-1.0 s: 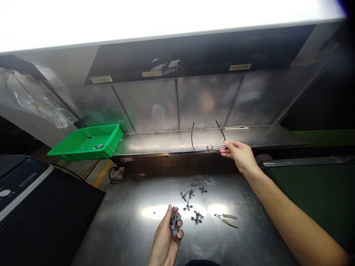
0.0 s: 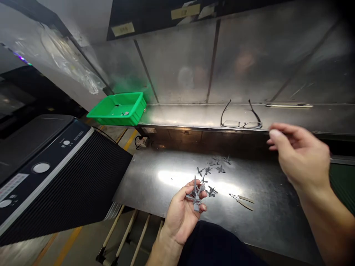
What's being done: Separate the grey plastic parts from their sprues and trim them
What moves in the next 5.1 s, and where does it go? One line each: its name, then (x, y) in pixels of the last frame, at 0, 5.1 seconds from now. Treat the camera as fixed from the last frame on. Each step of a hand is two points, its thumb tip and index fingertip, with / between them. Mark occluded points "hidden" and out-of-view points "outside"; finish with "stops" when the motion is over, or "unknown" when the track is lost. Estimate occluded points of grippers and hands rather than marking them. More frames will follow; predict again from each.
silver utility knife: (290, 105) (315, 102)
right hand: (267, 136)/(267, 128) (317, 109)/(303, 112)

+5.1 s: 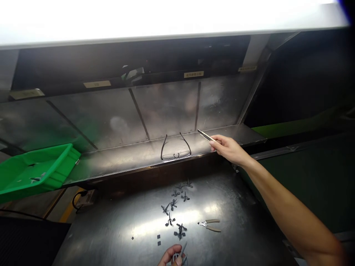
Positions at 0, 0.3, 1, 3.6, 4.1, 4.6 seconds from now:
silver utility knife: (207, 137) (196, 176) (188, 195) hidden hidden hidden
bunch of grey plastic sprues: hidden (183, 263) outside hidden hidden outside
right hand: (210, 141)/(208, 142) (212, 183)/(196, 169) (205, 197)/(197, 197) unknown

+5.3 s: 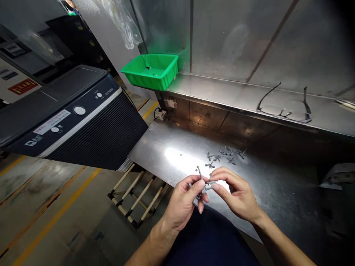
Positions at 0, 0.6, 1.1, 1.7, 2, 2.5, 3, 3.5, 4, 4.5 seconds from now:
bunch of grey plastic sprues: (204, 188) (206, 192) (228, 167) (230, 173) (230, 173) (232, 176) (231, 177) (230, 182) (228, 184) (226, 184)
single grey plastic sprue with square tabs: hidden hidden (206, 183) (209, 180) (211, 176) (213, 177) (210, 176) (211, 184) (209, 184) (206, 180)
left hand: (204, 180)/(208, 182) (205, 175)/(216, 183) (204, 181)/(207, 171) (206, 175)/(211, 171) (205, 181)/(211, 167) (212, 179)/(214, 174) (216, 182)/(211, 174) (214, 185)/(211, 182) (212, 185)/(209, 182) (210, 180)/(208, 178)
right hand: (213, 187)/(210, 182) (217, 171)/(212, 170) (238, 160)/(231, 162) (234, 168)/(227, 163) (235, 169)/(226, 164) (235, 169)/(232, 169) (238, 172)/(236, 178) (237, 175)/(234, 184) (235, 176)/(232, 183) (232, 175)/(230, 182)

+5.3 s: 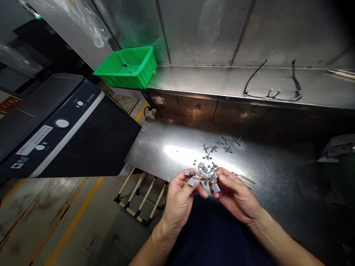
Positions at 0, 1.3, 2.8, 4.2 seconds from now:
right hand: (219, 176)/(217, 179) (213, 187)/(209, 187) (214, 180)/(210, 190) (216, 182)/(211, 185)

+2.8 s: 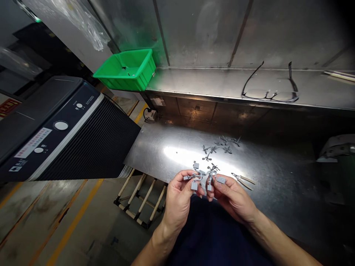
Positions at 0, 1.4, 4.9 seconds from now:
single grey plastic sprue with square tabs: (195, 177) (195, 178) (71, 29)
left hand: (197, 179)/(196, 176) (196, 181)/(196, 176) (34, 24)/(69, 50)

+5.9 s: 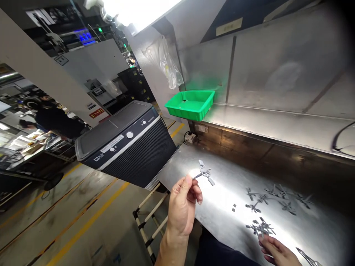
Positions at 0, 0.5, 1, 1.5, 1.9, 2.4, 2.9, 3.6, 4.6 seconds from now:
bunch of grey plastic sprues: hidden (261, 228) (260, 227) (258, 227) (255, 224) (255, 217) (262, 225) (271, 231) (272, 233)
single grey plastic sprue with square tabs: (205, 173) (211, 175) (212, 176) (213, 177) (211, 178) (212, 179) (209, 184) (218, 194) (218, 193)
left hand: (189, 175)/(196, 186) (194, 177)/(200, 186) (196, 178)/(201, 187) (197, 180)/(202, 189) (196, 181)/(202, 190) (196, 182)/(202, 192) (196, 183)/(202, 193) (208, 192)/(213, 202) (214, 195)/(217, 202)

